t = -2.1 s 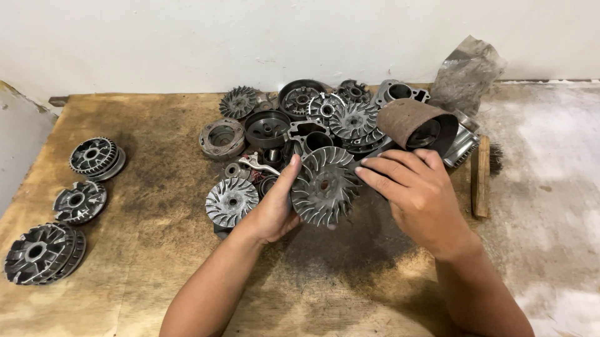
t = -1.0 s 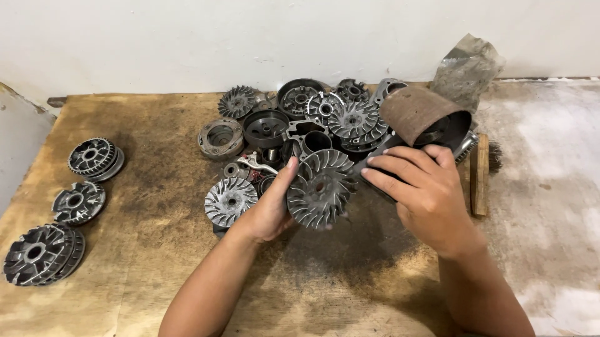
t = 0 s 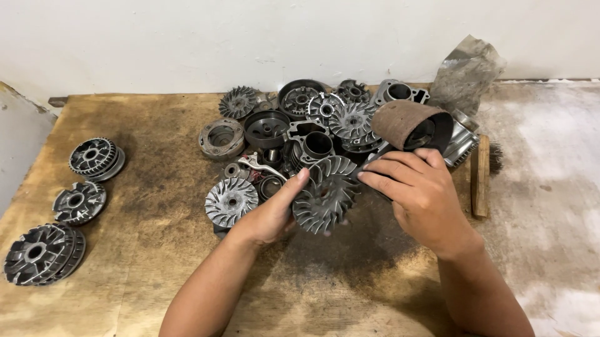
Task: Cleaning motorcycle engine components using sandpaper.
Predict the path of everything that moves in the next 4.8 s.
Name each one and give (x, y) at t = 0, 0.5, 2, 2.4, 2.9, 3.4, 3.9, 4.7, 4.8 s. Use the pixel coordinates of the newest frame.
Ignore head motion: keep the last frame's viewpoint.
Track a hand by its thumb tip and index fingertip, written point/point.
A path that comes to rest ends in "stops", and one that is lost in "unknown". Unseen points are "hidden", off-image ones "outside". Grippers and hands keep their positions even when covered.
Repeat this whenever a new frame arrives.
curled brown sandpaper roll: (412, 128) (401, 137) (419, 131) (413, 131) (408, 141) (403, 145) (399, 152) (396, 157) (396, 157)
left hand: (302, 168)/(347, 188) (300, 159)/(323, 168) (294, 150)/(341, 168) (302, 153)/(345, 170) (305, 164)/(338, 176) (305, 160)/(342, 178) (308, 153)/(337, 176) (316, 150)/(342, 174) (312, 150)/(340, 176)
right hand: (393, 171)/(364, 178) (384, 180)/(364, 182) (397, 173)/(371, 174) (394, 174)/(368, 177) (389, 189)/(368, 182) (379, 185)/(365, 187) (376, 184)/(361, 183) (369, 187)/(358, 184) (368, 188)/(357, 184)

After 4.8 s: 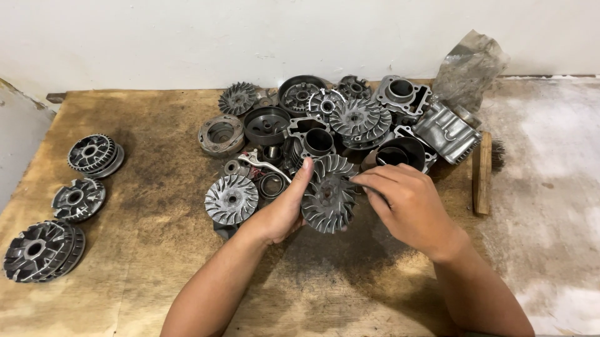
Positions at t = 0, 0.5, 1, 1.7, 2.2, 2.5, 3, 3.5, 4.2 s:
curled brown sandpaper roll: (396, 155) (399, 150) (428, 134) (411, 133) (420, 128) (418, 127) (413, 133) (404, 142) (401, 145)
left hand: (312, 148)/(339, 174) (308, 145)/(337, 167) (291, 160)/(340, 185) (306, 154)/(341, 173) (299, 151)/(339, 166) (301, 152)/(343, 169) (309, 154)/(340, 174) (325, 158)/(347, 180) (324, 156)/(346, 176)
right hand: (368, 186)/(357, 183) (372, 187)/(358, 184) (390, 176)/(375, 172) (384, 177)/(366, 176) (385, 173)/(367, 173) (386, 173)/(367, 175) (383, 178)/(369, 180) (374, 183)/(359, 182) (372, 186)/(359, 186)

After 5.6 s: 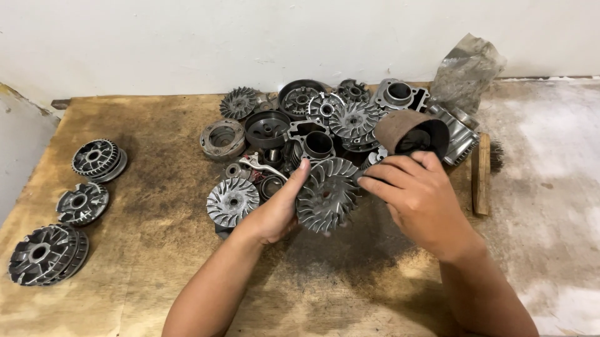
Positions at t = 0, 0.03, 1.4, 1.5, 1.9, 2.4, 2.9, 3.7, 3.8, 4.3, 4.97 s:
curled brown sandpaper roll: (411, 134) (408, 136) (408, 137) (397, 144) (429, 132) (430, 123) (434, 120) (419, 137) (417, 139) (422, 137) (415, 142)
left hand: (304, 150)/(331, 168) (305, 151)/(331, 168) (311, 161)/(331, 177) (320, 157)/(337, 175) (291, 149)/(332, 169) (286, 144)/(340, 162) (285, 156)/(332, 183) (290, 152)/(334, 166) (292, 153)/(337, 168) (293, 167)/(311, 163) (305, 164)/(328, 175)
right hand: (380, 182)/(363, 181) (379, 184)/(363, 182) (381, 184)/(363, 184) (370, 189)/(354, 189) (397, 175)/(381, 170) (395, 171)/(375, 170) (400, 175)/(373, 181) (397, 176)/(368, 179) (397, 177)/(367, 179) (398, 180)/(365, 184) (391, 180)/(361, 184)

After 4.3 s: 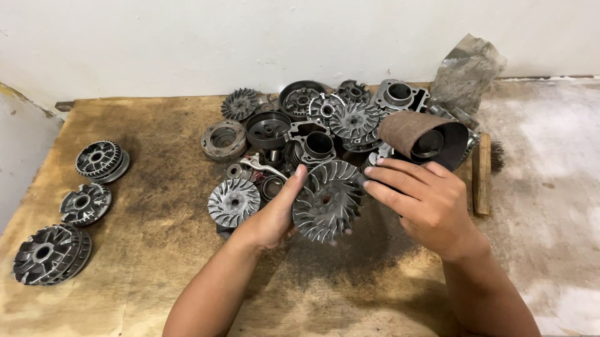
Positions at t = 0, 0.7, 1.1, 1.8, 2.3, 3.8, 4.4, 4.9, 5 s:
finned metal pulley disc: (326, 200) (330, 203) (330, 203) (330, 204) (330, 204) (328, 203) (305, 192) (298, 215) (300, 217)
curled brown sandpaper roll: (423, 139) (416, 143) (412, 144) (407, 145) (407, 146) (400, 152) (398, 151) (365, 182) (365, 181)
left hand: (294, 168)/(312, 165) (305, 165)/(329, 176) (312, 157)/(342, 178) (311, 160)/(351, 186) (299, 158)/(348, 186) (316, 166)/(319, 169) (273, 159)/(313, 167) (273, 187)/(306, 190) (275, 191)/(307, 192)
right hand: (398, 181)/(366, 185) (391, 181)/(361, 186) (387, 181)/(363, 185) (383, 181)/(365, 181) (381, 183)/(364, 186) (384, 196)/(364, 193) (375, 188)/(360, 184) (347, 219)/(324, 214) (343, 218)/(323, 215)

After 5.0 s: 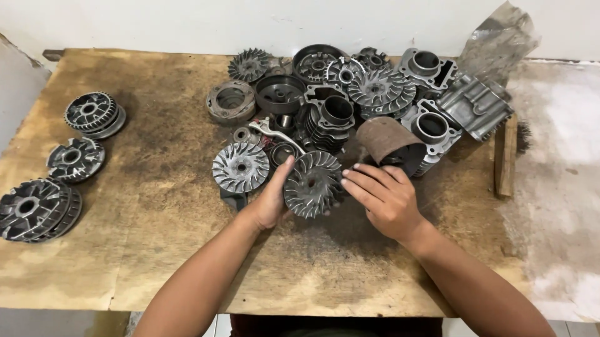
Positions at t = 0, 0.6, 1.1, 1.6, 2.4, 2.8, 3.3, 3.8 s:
finned metal pulley disc: (312, 183) (322, 192) (323, 195) (325, 197) (327, 201) (329, 202) stops
curled brown sandpaper roll: (390, 144) (397, 147) (395, 150) (395, 152) (384, 157) (390, 161) (387, 162) (383, 164)
left hand: (288, 152)/(320, 159) (315, 175)/(323, 169) (316, 176)/(325, 176) (318, 174)/(324, 179) (318, 173)/(324, 180) (315, 179)/(320, 180) (318, 177)/(322, 181) (319, 170)/(338, 177)
right hand: (363, 183)/(340, 180) (363, 183)/(345, 181) (364, 182)/(348, 182) (364, 182)/(350, 181) (360, 188)/(348, 188) (364, 186)/(354, 185) (365, 192)/(355, 189) (363, 193)/(354, 192)

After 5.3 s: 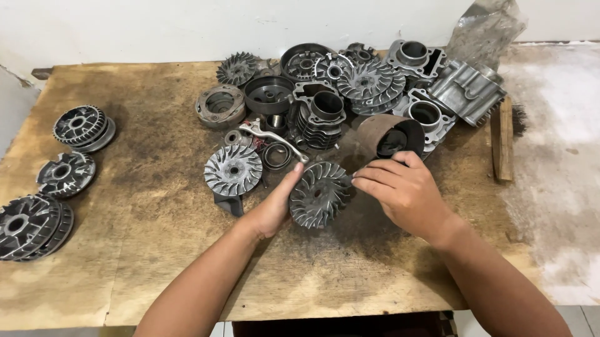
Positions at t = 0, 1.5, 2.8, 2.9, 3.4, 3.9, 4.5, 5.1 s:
finned metal pulley disc: (319, 195) (313, 181) (325, 197) (326, 197) (326, 199) (327, 200) (327, 201) (316, 182)
curled brown sandpaper roll: (390, 138) (403, 133) (389, 142) (389, 143) (387, 145) (388, 148) (387, 150) (404, 134)
left hand: (296, 160)/(317, 171) (283, 145)/(319, 159) (310, 167)/(335, 181) (309, 169)/(329, 183) (311, 168)/(330, 182) (310, 171)/(330, 187) (311, 172)/(331, 189) (284, 147)/(322, 160)
right hand: (367, 179)/(356, 181) (376, 172)/(363, 171) (368, 179)/(357, 180) (368, 179)/(357, 180) (368, 180)/(358, 181) (367, 183)/(356, 183) (366, 187)/(358, 190) (374, 173)/(362, 172)

